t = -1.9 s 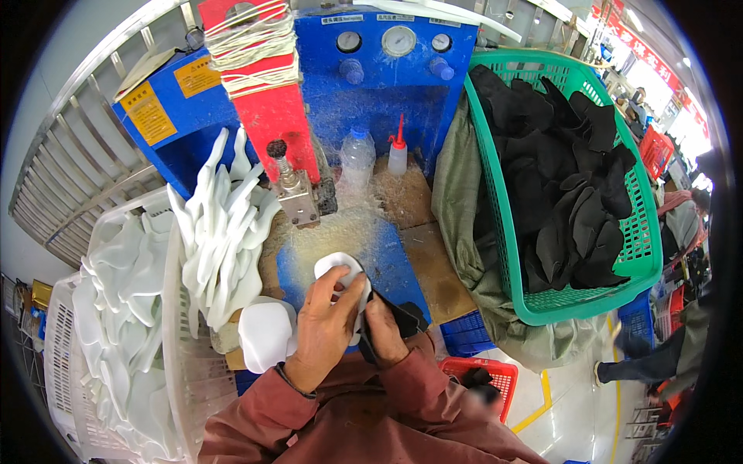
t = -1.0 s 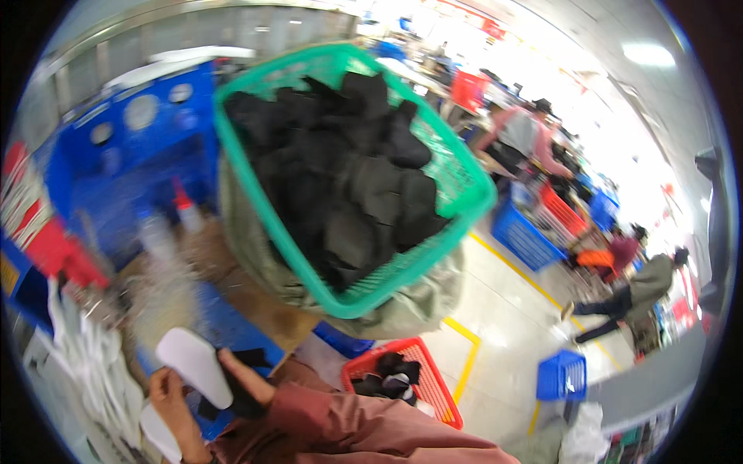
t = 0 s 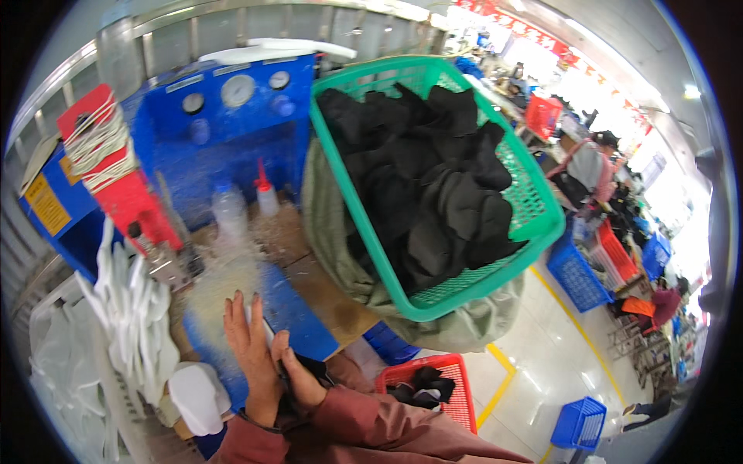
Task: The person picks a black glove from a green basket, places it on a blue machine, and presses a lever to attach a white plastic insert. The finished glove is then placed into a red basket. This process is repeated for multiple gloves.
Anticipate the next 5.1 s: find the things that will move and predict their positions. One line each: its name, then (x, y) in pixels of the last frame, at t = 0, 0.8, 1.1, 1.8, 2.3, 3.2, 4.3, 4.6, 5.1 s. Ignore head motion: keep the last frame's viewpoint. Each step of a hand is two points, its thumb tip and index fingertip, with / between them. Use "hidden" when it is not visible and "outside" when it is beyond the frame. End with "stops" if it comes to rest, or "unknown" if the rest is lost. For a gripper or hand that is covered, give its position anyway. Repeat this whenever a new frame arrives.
white foam insert: (268, 338) (382, 358) hidden hidden hidden hidden hidden hidden hidden
black fabric piece: (304, 370) (383, 390) (456, 398) hidden hidden hidden hidden hidden hidden
black fabric piece: (492, 230) (492, 230) (492, 230) (490, 230) (494, 226) (528, 215) (252, 350) (249, 348) (265, 357)
left hand: (284, 329)/(257, 300) (379, 361)/(371, 338) (356, 362)/(349, 343) (355, 377)/(358, 366) (355, 375)/(361, 368) (375, 364)/(378, 335) (249, 366)/(246, 351) (252, 381)/(252, 367) (251, 383)/(253, 374)
right hand: (285, 344)/(262, 340) (394, 360)/(373, 359) (427, 387)/(432, 389) (500, 261)/(509, 254) (524, 224)/(526, 228) (559, 229)/(560, 218) (274, 358)/(255, 360) (282, 359)/(262, 366) (258, 371)/(246, 369)

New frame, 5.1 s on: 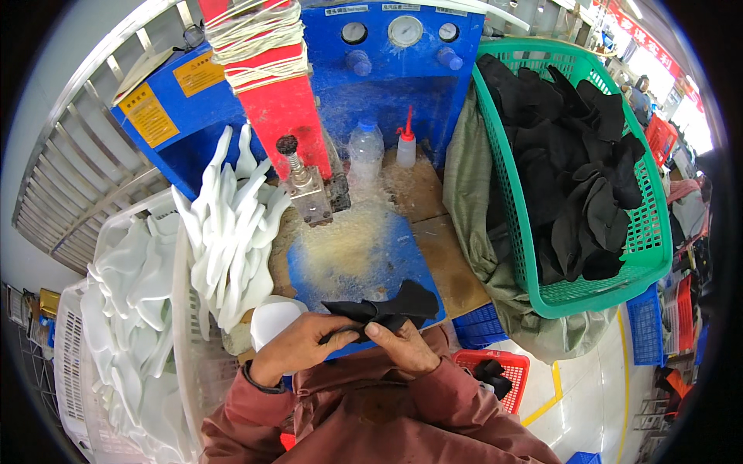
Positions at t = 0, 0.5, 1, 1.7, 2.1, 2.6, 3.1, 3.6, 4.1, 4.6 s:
black fabric piece: (381, 312) (386, 309) (347, 311) (326, 262) (324, 263) (323, 266) (326, 260) (332, 266) stops
left hand: (356, 336)/(358, 326) (358, 330)/(359, 332) (365, 340)/(363, 332) (340, 308)/(347, 288) (338, 311)/(341, 299) (332, 325)/(335, 312) (334, 323)/(338, 313) (343, 322)/(348, 306) (347, 321)/(354, 303) (353, 319)/(359, 306)
right hand: (366, 325)/(350, 319) (376, 334)/(359, 322) (370, 317)/(332, 326) (354, 236)/(324, 236) (338, 243)/(326, 238) (332, 258)/(323, 246) (334, 251)/(325, 242) (334, 253)/(327, 244) (338, 254)/(331, 245) (343, 254)/(334, 245)

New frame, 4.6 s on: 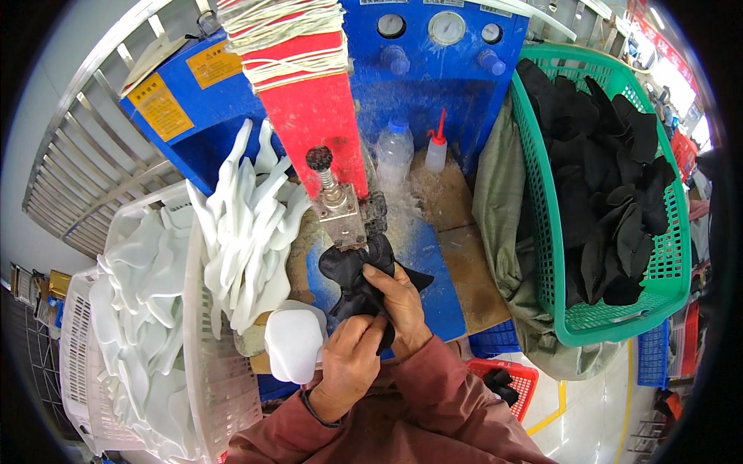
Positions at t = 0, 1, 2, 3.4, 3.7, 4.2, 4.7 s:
black fabric piece: (359, 278) (402, 282) (373, 285) (365, 256) (357, 268) (377, 284) (389, 281)
left hand: (374, 335)/(382, 322) (384, 336)/(385, 329) (381, 335)/(398, 313) (376, 305)/(383, 289) (371, 319)/(381, 306) (393, 346)/(404, 331) (397, 345)/(409, 331)
right hand: (368, 268)/(359, 257) (417, 306)/(393, 278) (418, 263)/(370, 253) unknown

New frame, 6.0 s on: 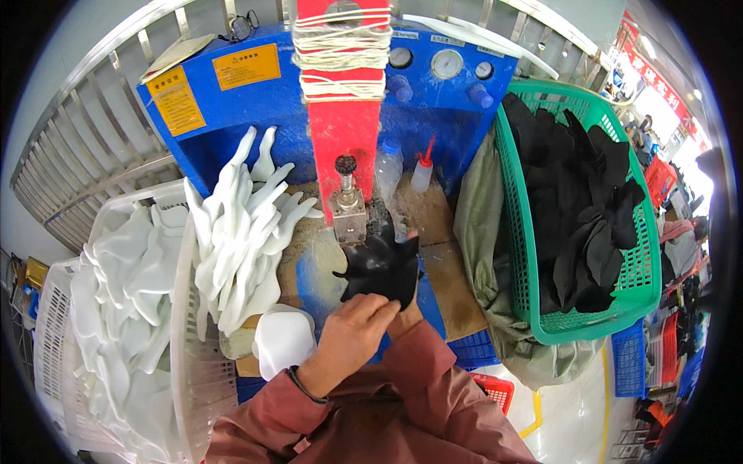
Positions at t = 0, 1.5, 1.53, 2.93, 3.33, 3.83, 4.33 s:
black fabric piece: (381, 267) (382, 289) (384, 288) (358, 287) (360, 297) (385, 289) (405, 313)
left hand: (384, 318)/(394, 306) (388, 352)/(400, 339) (390, 352)/(402, 338) (373, 342)/(380, 331) (374, 356)/(383, 346) (387, 356)/(397, 341) (284, 324)/(284, 309)
right hand: (411, 233)/(369, 227) (416, 265)/(371, 260) (419, 264)/(374, 260) (385, 255)/(346, 253) (386, 267)/(347, 267) (421, 265)/(374, 259) (449, 287)/(402, 276)

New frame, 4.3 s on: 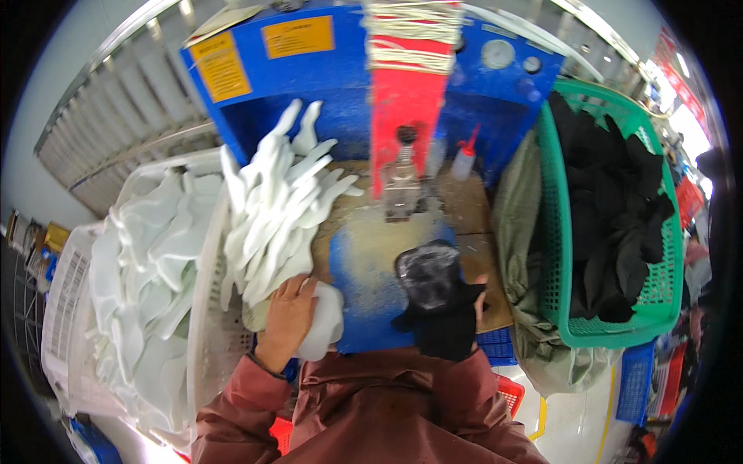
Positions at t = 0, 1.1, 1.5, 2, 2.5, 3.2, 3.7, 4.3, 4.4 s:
black fabric piece: (438, 299) (426, 328) (416, 320) (420, 313) (428, 311) (436, 318) (440, 330) stops
white foam insert: (316, 321) (410, 311) (397, 310) (399, 302) (400, 296) (399, 288) (413, 301) stops
left hand: (312, 299)/(314, 284) (394, 283)/(394, 273) (388, 281)/(388, 269) (388, 303)/(404, 288) (429, 367)/(443, 349) (400, 311)/(416, 283) (383, 299)/(376, 290) (383, 293)/(381, 291) (382, 295)/(382, 291)
right hand: (483, 277)/(439, 261) (441, 297)/(400, 291) (428, 302)/(396, 296) (430, 303)/(399, 294) (447, 294)/(409, 286) (423, 308)/(403, 283) (459, 293)/(416, 284) (465, 299)/(414, 287) (464, 299)/(413, 287)

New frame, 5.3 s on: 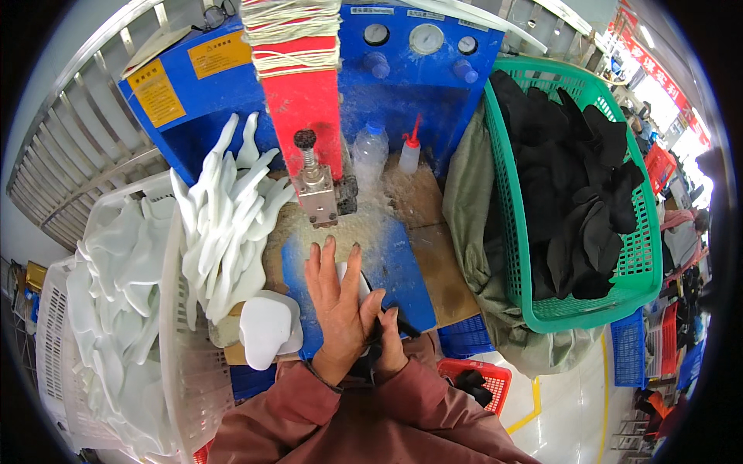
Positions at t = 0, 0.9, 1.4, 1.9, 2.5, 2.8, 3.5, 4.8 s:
black fabric piece: (381, 331) (482, 389) (474, 399) hidden hidden hidden hidden hidden
white foam insert: (355, 290) (465, 373) (460, 410) hidden hidden hidden hidden hidden
left hand: (381, 290)/(356, 252) (428, 357)/(433, 336) (397, 361)/(404, 346) (304, 302)/(311, 293) (300, 244)/(310, 230) (297, 240)/(310, 230) (297, 235)/(310, 233) (300, 234)/(311, 232)
right hand: (389, 305)/(351, 293) (481, 375)/(473, 371) (487, 399)/(482, 397) (448, 359)/(441, 354) (391, 356)/(383, 350) stops

